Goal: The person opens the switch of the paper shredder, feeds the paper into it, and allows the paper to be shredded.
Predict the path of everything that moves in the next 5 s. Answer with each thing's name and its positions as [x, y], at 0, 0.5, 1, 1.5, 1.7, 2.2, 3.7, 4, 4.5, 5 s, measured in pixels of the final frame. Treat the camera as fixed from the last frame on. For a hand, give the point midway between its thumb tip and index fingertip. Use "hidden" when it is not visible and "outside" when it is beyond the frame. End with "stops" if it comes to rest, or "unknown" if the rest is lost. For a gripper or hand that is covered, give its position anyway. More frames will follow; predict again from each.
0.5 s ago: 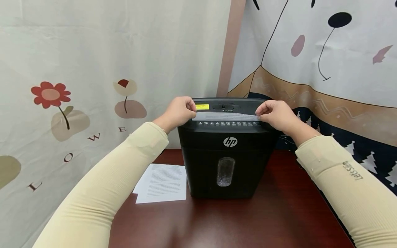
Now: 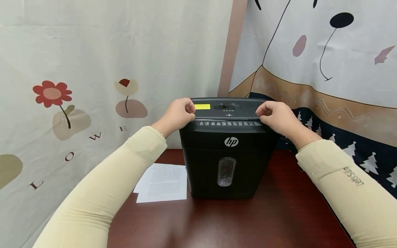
left hand: [187, 114] [181, 114] [161, 116] [151, 126] [147, 131] [141, 144] [135, 165] [137, 169] [137, 176] [139, 181]
right hand: [254, 116] [256, 118] [258, 125] [259, 132] [260, 134] stops

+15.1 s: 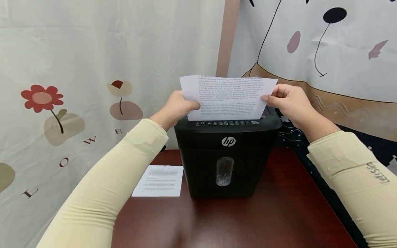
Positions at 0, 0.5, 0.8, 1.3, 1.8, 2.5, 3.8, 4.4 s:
printed paper sheet: [227, 100] [226, 104] [226, 106] [226, 107] [225, 112] [225, 117] hidden hidden
left hand: [195, 103] [194, 105] [194, 107] [193, 109] [189, 111] [186, 115] [163, 108] [140, 123]
right hand: [258, 99] [254, 103] [254, 104] [254, 106] [255, 110] [254, 115] [258, 120] [262, 130]

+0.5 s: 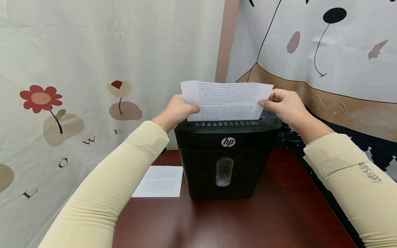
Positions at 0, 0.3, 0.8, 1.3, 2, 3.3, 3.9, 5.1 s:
printed paper sheet: [226, 105] [226, 106] [225, 108] [224, 112] [225, 117] hidden hidden hidden
left hand: [194, 105] [194, 107] [193, 110] [188, 111] [185, 115] [163, 109] [140, 123] [127, 168]
right hand: [254, 103] [254, 105] [254, 106] [255, 110] [254, 115] [257, 121] [261, 130] [262, 133]

